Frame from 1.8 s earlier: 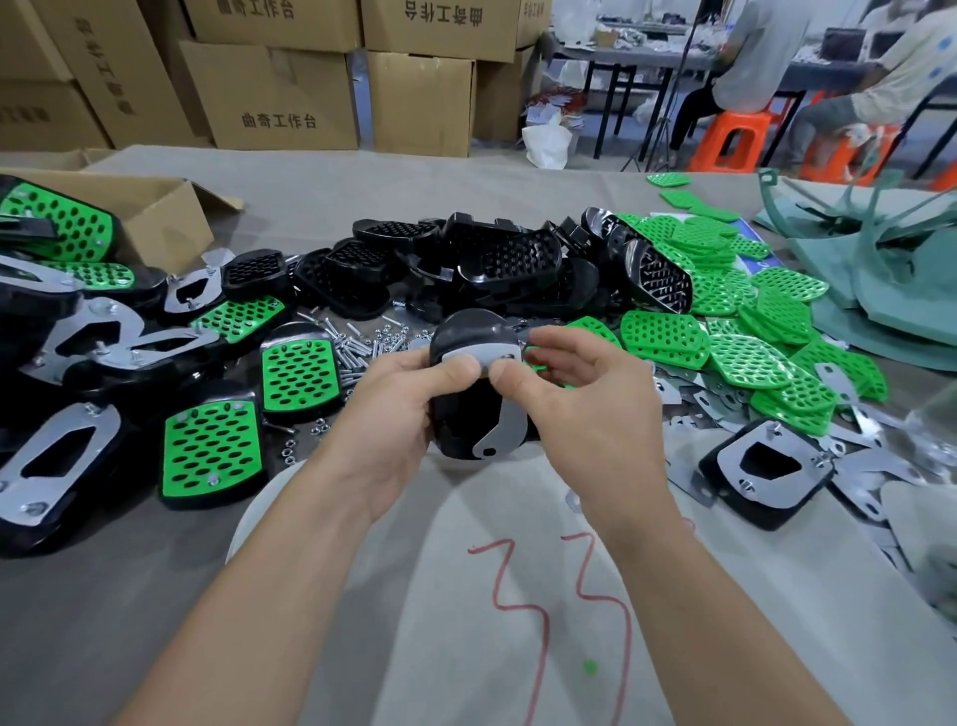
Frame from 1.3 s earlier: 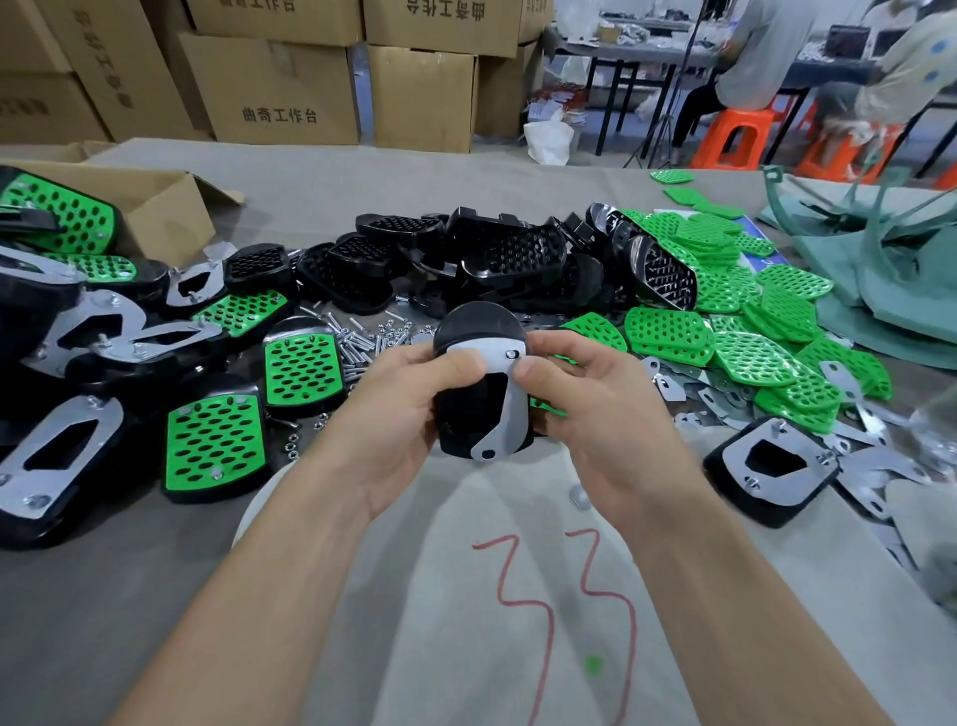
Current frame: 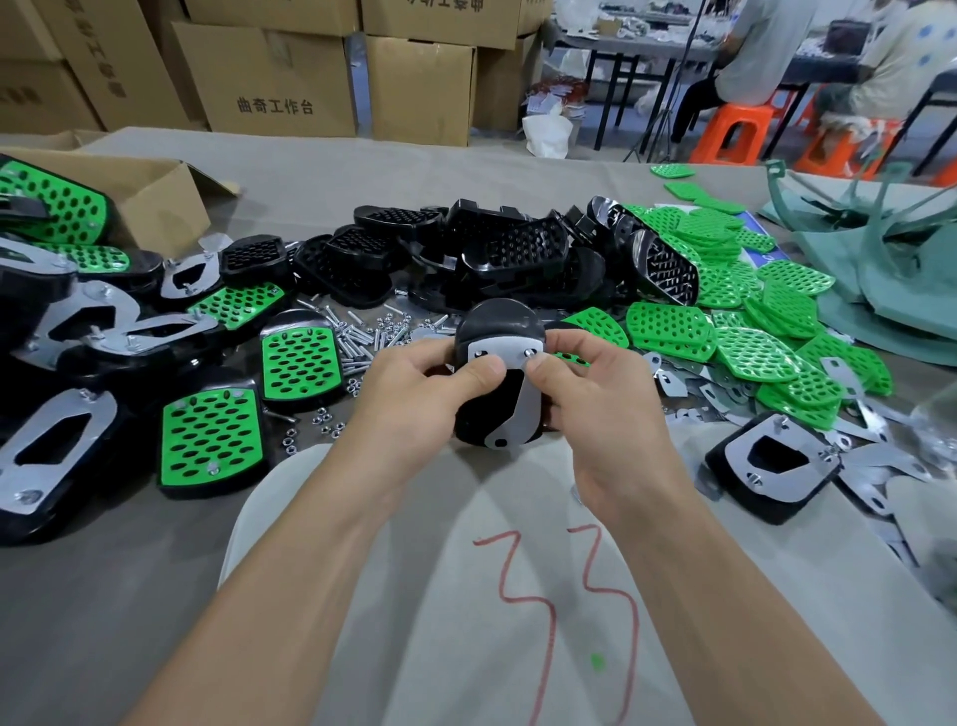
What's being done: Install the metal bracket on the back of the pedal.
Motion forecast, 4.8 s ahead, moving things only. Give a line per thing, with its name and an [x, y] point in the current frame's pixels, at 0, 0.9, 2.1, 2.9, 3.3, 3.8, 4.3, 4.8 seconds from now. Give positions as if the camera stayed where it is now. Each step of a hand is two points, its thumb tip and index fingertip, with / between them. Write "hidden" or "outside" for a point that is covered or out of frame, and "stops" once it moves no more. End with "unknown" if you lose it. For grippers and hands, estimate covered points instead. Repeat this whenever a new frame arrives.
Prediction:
black plastic pedal: [498, 371] [499, 374] [509, 376] [545, 331] [560, 331] [543, 330] [540, 333] [541, 339]
curved metal bracket: [525, 392] [520, 399] [529, 403] [560, 360] [570, 359] [555, 359] [548, 360] [547, 368]
left hand: [497, 360]/[509, 352] [493, 350]/[512, 371] [510, 365]/[512, 346] [503, 396]/[526, 318] [523, 402]/[527, 336] [513, 381]/[509, 322] [482, 362]/[494, 317] [492, 373]/[513, 316]
right hand: [527, 362]/[520, 353] [500, 370]/[506, 344] [515, 379]/[520, 360] [550, 342]/[546, 324] [567, 337]/[561, 320] [556, 338]/[543, 332] [546, 345]/[527, 338] [545, 352]/[529, 343]

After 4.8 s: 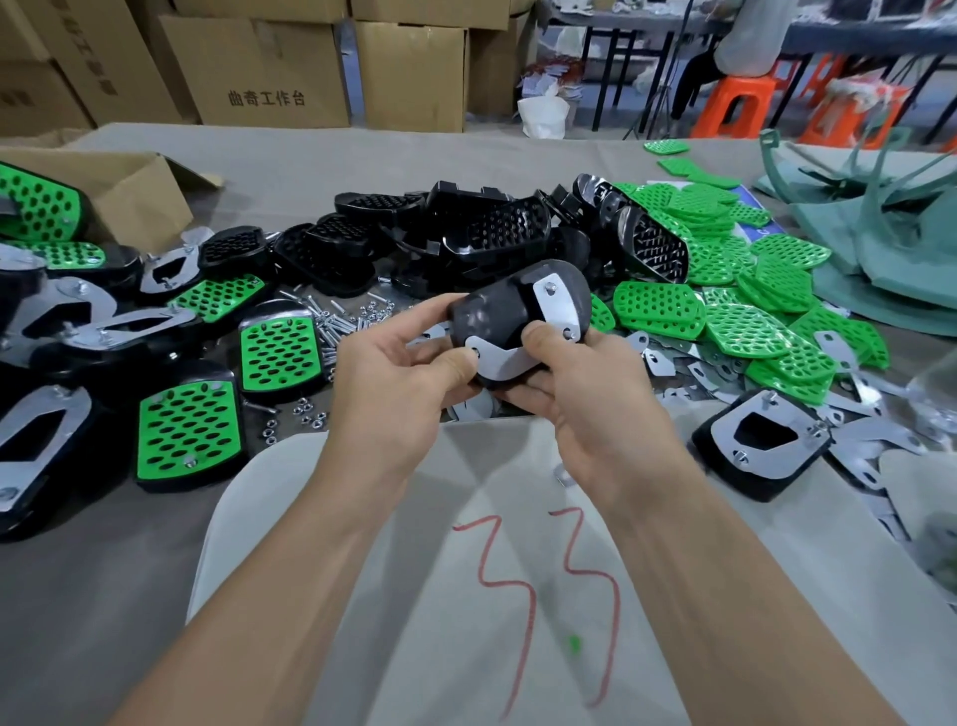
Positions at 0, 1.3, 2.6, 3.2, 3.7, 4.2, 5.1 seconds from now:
black plastic pedal: [519, 320] [538, 301] [545, 298] [545, 300] [522, 308] [541, 301] [518, 340]
curved metal bracket: [526, 350] [542, 337] [572, 321] [575, 322] [556, 325] [567, 325] [529, 374]
left hand: [470, 357]/[487, 297] [478, 341]/[503, 341] [485, 359]/[504, 339] [472, 336]/[496, 327] [471, 342]/[489, 328] [476, 352]/[495, 339] [485, 348]/[489, 382]
right hand: [525, 334]/[509, 325] [539, 312]/[541, 309] [519, 327]/[525, 294] [521, 326]/[508, 307] [508, 327]/[496, 307] [514, 328]/[526, 290] [531, 363]/[513, 345]

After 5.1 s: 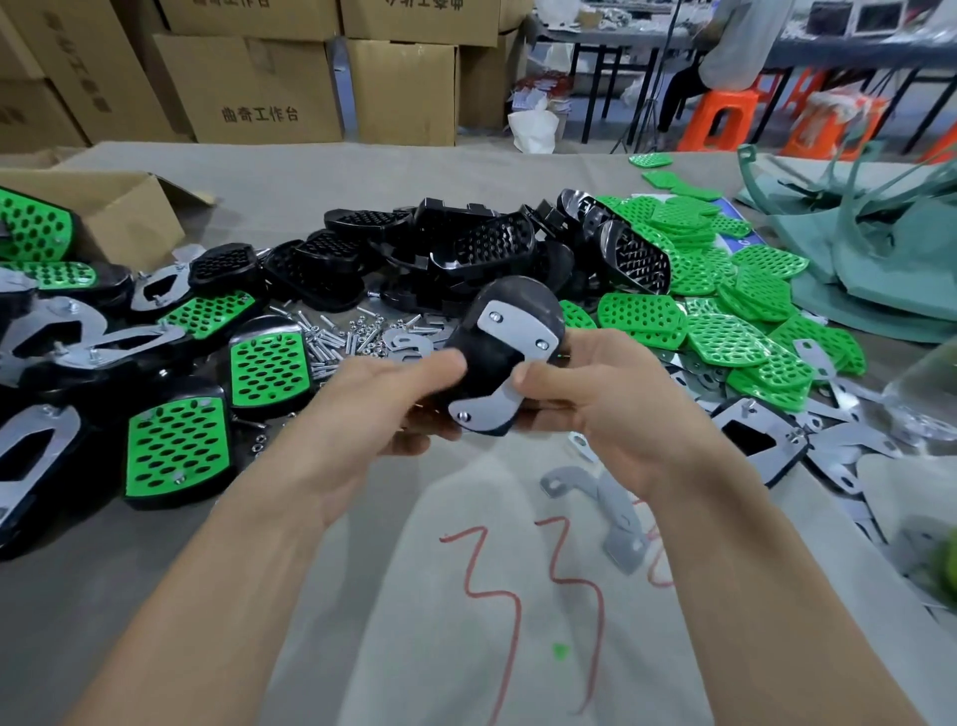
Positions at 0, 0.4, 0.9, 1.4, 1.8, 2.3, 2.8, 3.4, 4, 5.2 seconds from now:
black plastic pedal: [501, 353] [504, 341] [576, 322] [579, 328] [577, 325] [565, 335] [558, 341] [544, 349] [544, 348] [555, 341]
curved metal bracket: [511, 386] [524, 369] [597, 346] [599, 353] [597, 352] [588, 360] [580, 365] [564, 373] [562, 371] [574, 365]
curved metal bracket: [595, 488] [595, 488] [595, 488] [611, 505] [590, 507] [483, 431] [446, 454] [430, 405] [454, 470] [459, 417]
left hand: [468, 362]/[473, 395] [487, 375]/[496, 397] [422, 331]/[424, 324] [583, 493]/[584, 458] [565, 482]/[570, 459] [486, 435]/[526, 417] [460, 495]/[509, 440] [382, 399]/[450, 336] [455, 410]/[469, 374] [446, 436]/[462, 397]
right hand: [513, 376]/[496, 358] [518, 338]/[488, 326] [593, 317]/[557, 310] [598, 321]/[561, 320] [596, 321]/[562, 322] [585, 330]/[553, 327] [575, 337]/[547, 332] [554, 343]/[538, 337] [552, 342]/[541, 341] [560, 340]/[567, 331]

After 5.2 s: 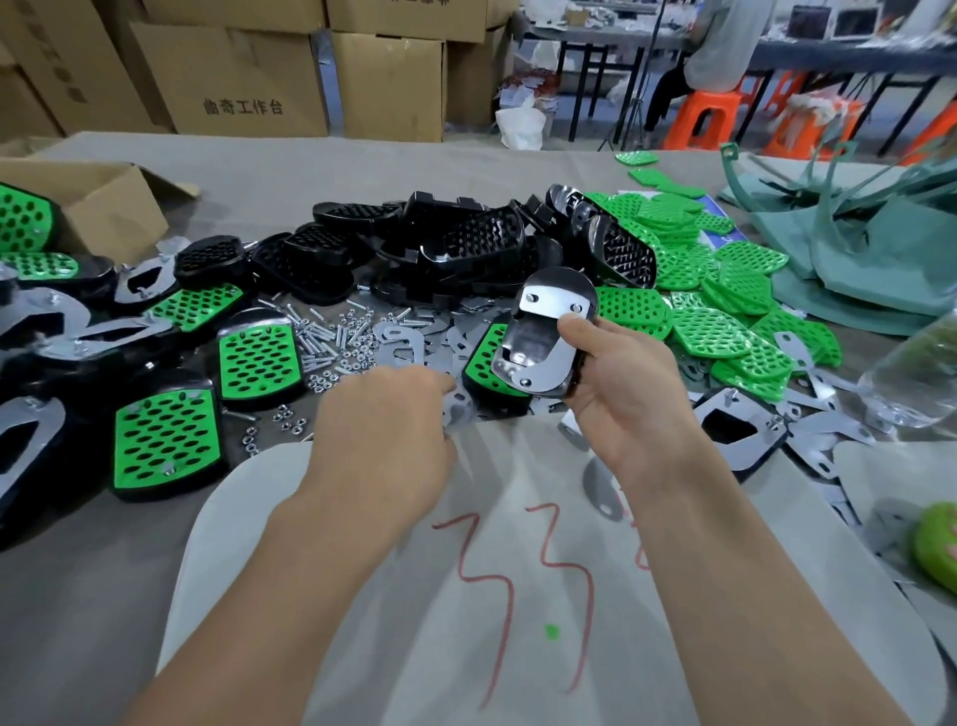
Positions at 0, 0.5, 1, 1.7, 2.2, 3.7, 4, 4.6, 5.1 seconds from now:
black plastic pedal: [544, 332] [500, 345] [494, 349] [487, 353] [484, 354] [477, 343] [469, 351] [468, 368] [464, 355]
curved metal bracket: [562, 356] [524, 371] [515, 377] [511, 379] [504, 382] [501, 364] [498, 372] [497, 387] [490, 381]
curved metal bracket: [450, 407] [449, 355] [454, 365] [447, 384] [451, 381] [445, 366] [436, 372] [437, 392] [426, 379]
left hand: [437, 426]/[452, 388] [452, 355]/[463, 353] [460, 358]/[454, 352] [459, 353]/[453, 353] [450, 347]/[447, 330] [449, 339]/[481, 310] [443, 348]/[472, 334] [447, 346]/[442, 368] [446, 332]/[466, 322]
right hand: [549, 332]/[555, 323] [517, 342]/[494, 336] [507, 343]/[484, 338] [500, 345]/[474, 337] [496, 346]/[468, 342] [514, 314]/[477, 339] [509, 312]/[465, 340] [497, 333]/[463, 341] [491, 357]/[463, 343]

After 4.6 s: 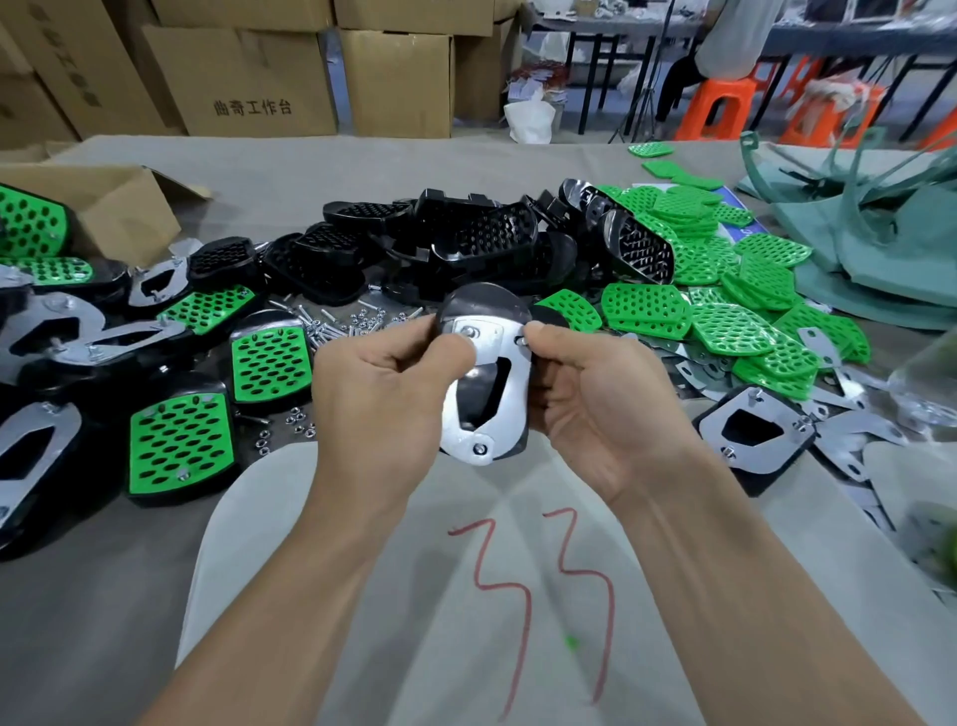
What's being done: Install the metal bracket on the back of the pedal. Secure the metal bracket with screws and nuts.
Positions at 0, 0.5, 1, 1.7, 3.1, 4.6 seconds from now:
black plastic pedal: [484, 370] [480, 356] [480, 359] [473, 373] [341, 321] [386, 377]
curved metal bracket: [514, 389] [507, 382] [507, 388] [500, 399] [374, 332] [418, 388]
curved metal bracket: [453, 395] [441, 381] [445, 388] [444, 402] [313, 350] [359, 405]
left hand: [464, 348]/[458, 370] [462, 334]/[483, 323] [456, 349]/[485, 337] [448, 362]/[474, 347] [309, 316]/[329, 305] [362, 366]/[382, 363]
right hand: [513, 334]/[479, 342] [508, 358]/[478, 344] [501, 364]/[481, 326] [492, 367]/[472, 350] [436, 402]/[408, 384] [445, 362]/[435, 376]

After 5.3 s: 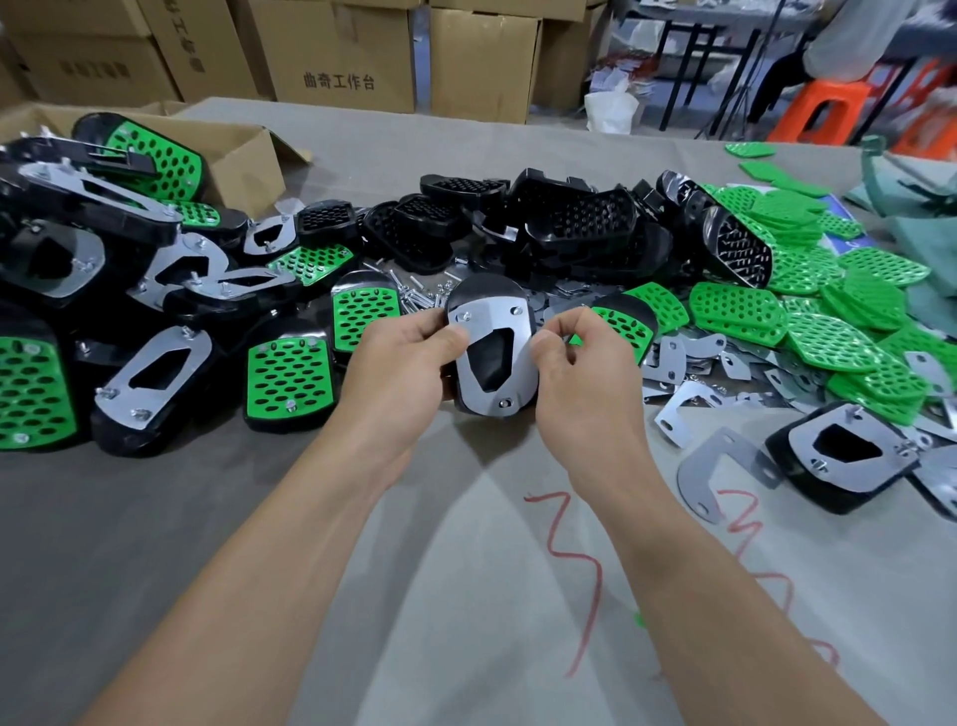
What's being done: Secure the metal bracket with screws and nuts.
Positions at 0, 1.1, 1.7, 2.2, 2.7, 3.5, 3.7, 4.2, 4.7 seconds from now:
curved metal bracket: [522, 359] [516, 361] [515, 363] [519, 364] [519, 402] [521, 413] [522, 415] hidden hidden
curved metal bracket: [462, 367] [464, 369] [463, 373] [466, 373] [482, 394] [492, 410] stops
left hand: [459, 332]/[492, 329] [472, 329]/[486, 323] [477, 334]/[486, 322] [480, 335]/[492, 323] [504, 343]/[509, 325] [533, 342]/[526, 336] [527, 349]/[530, 329] [529, 344]/[521, 349] [517, 344]/[519, 344]
right hand: [549, 333]/[538, 348] [538, 338]/[535, 352] [529, 340]/[522, 352] [576, 321]/[563, 334] [508, 330]/[508, 349] [498, 327]/[507, 347] [507, 335]/[506, 343] [504, 316]/[532, 360] [505, 327]/[528, 362]

